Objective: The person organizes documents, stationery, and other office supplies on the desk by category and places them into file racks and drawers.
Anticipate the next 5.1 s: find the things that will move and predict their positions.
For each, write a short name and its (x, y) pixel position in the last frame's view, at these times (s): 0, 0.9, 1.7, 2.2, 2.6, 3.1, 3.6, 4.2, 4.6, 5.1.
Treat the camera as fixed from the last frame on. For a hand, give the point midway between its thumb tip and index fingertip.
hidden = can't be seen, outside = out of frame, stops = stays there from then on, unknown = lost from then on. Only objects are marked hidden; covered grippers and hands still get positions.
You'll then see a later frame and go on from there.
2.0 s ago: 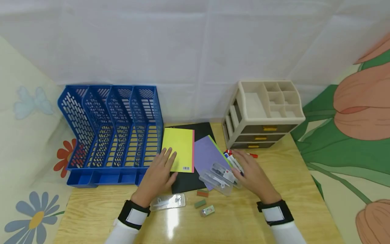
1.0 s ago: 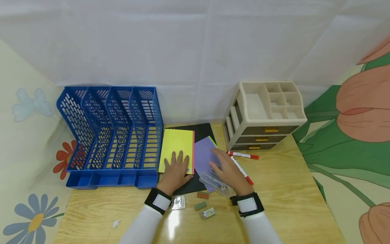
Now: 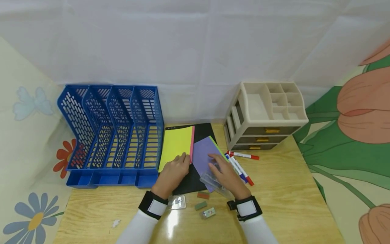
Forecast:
yellow notebook with pink spine: (177, 148) (189, 145) (205, 151) (201, 154) (195, 161) (180, 152) (140, 140) (133, 128) (138, 124) (145, 120)
left hand: (194, 159) (180, 151) (190, 152) (195, 154) (196, 163) (181, 163) (146, 152) (142, 139) (146, 133) (153, 128)
right hand: (216, 159) (210, 156) (227, 149) (222, 149) (217, 154) (223, 157) (229, 162) (233, 168) stops

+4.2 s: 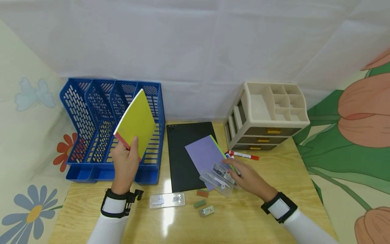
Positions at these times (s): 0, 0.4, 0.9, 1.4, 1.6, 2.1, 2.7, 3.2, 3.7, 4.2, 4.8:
yellow notebook with pink spine: (136, 124) (141, 120) (148, 116) (152, 118) (153, 119) (155, 123) (155, 122) (155, 124) stops
left hand: (144, 136) (148, 130) (155, 125) (159, 121) (160, 122) (162, 127) (164, 128) (163, 126) (162, 128) (170, 144) (191, 156)

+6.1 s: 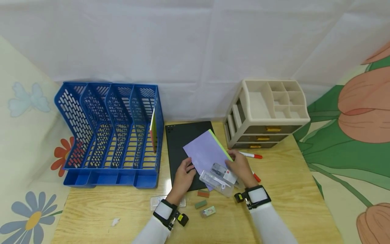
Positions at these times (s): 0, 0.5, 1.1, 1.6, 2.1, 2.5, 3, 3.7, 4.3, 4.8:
purple notebook with green spine: (207, 155) (208, 149) (201, 139) (190, 143) (186, 146) (176, 143) (158, 143) (134, 139) (135, 130) (142, 124)
left hand: (201, 163) (198, 158) (196, 141) (193, 140) (192, 146) (182, 147) (164, 149) (139, 141) (140, 129) (147, 124)
right hand: (235, 156) (234, 150) (226, 147) (210, 162) (201, 171) (215, 164) (227, 155) (226, 159) (225, 155) (222, 154)

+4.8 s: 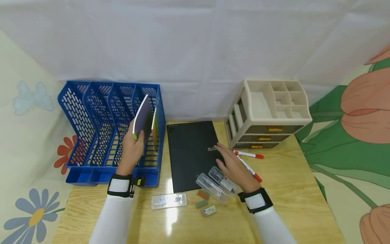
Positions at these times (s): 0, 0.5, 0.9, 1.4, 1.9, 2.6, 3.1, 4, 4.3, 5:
purple notebook with green spine: (143, 123) (146, 120) (149, 120) (151, 121) (153, 125) stops
left hand: (149, 123) (153, 120) (156, 120) (158, 121) (158, 126) (153, 147) (182, 153) (183, 156) (183, 153) (187, 152)
right hand: (223, 153) (222, 156) (225, 156) (226, 159) stops

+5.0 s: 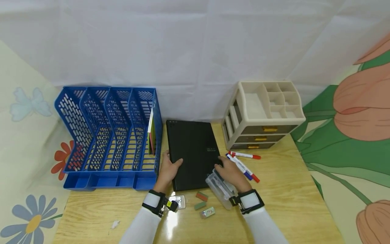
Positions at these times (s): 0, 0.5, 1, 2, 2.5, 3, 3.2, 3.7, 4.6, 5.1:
black folder: (193, 155) (192, 149) (189, 142) (194, 147) (191, 149) (175, 150) (162, 151) (124, 154) (72, 159) (66, 143)
left hand: (185, 154) (184, 151) (180, 148) (178, 147) (180, 152) (163, 159) (150, 159) (117, 165) (65, 176) (66, 165)
right hand: (225, 160) (226, 154) (227, 146) (230, 148) (227, 149) (227, 156) (230, 157) (236, 158) (244, 159) (249, 160)

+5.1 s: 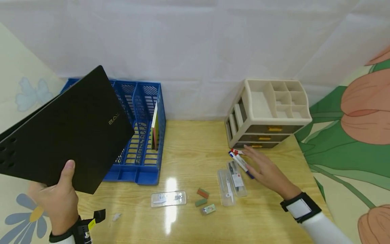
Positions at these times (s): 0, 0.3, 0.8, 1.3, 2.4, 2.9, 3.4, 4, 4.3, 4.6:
black folder: (71, 136) (77, 127) (93, 115) (105, 110) (121, 121) stops
left hand: (70, 157) (84, 147) (97, 131) (111, 124) (132, 140) (134, 141) (123, 156) (166, 168) (182, 173) (187, 178)
right hand: (252, 159) (250, 160) (246, 163) (242, 161) (242, 164) (254, 160) (280, 140) (285, 131) stops

